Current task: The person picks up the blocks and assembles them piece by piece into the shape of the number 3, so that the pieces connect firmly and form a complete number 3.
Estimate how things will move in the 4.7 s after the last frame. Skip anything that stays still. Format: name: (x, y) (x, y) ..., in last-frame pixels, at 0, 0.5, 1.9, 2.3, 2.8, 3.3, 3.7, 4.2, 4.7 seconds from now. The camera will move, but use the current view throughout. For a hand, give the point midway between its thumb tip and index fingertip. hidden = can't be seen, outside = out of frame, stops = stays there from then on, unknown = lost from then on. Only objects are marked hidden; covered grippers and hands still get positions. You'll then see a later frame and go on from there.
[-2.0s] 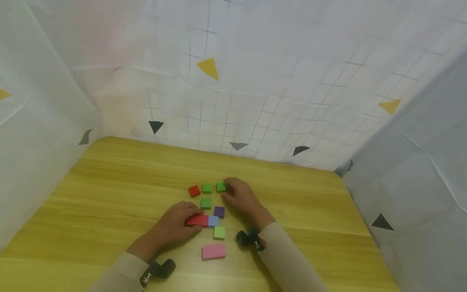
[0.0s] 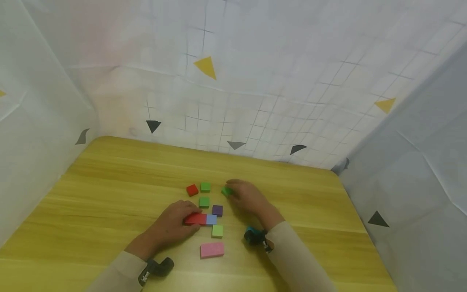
green square block: (227, 191) (227, 193) (233, 200) (235, 204) (236, 207) (237, 211) (237, 213) (237, 214) (237, 218)
right hand: (232, 190) (233, 194) (237, 202) (238, 206) (239, 208) (241, 212) (241, 215) (241, 215) (241, 220)

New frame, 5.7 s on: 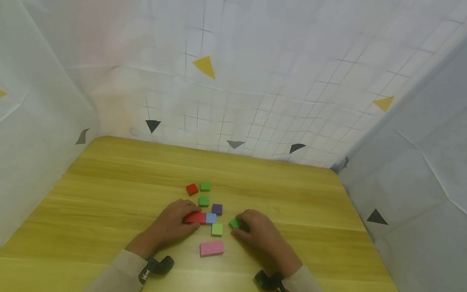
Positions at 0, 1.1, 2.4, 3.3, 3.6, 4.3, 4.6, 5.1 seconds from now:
green square block: (236, 224) (233, 233) (228, 241) (222, 245) (220, 245) (216, 243) stops
pink rectangular block: (212, 248) (212, 248) (212, 248) (207, 254) (206, 253) stops
right hand: (239, 226) (237, 236) (233, 248) (228, 252) (226, 252) (222, 250) stops

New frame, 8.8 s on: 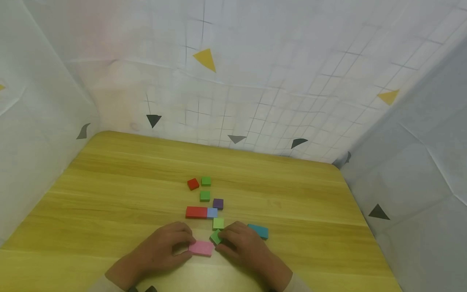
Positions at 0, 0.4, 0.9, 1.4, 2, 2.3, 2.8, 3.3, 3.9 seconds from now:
left hand: (199, 250) (197, 249) (197, 248) (198, 247) (199, 248) (199, 247) (199, 246) (194, 234) (187, 217)

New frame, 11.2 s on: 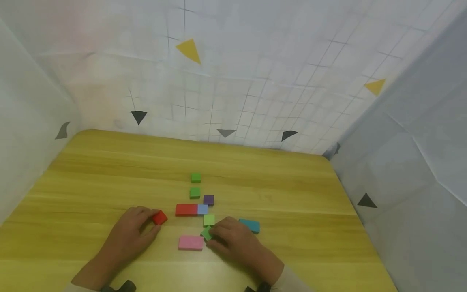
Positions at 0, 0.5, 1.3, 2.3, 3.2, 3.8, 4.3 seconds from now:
red square block: (160, 217) (160, 223) (163, 232) (170, 237) stops
left hand: (164, 221) (163, 225) (168, 233) (176, 238) (177, 240) (178, 237) (175, 229)

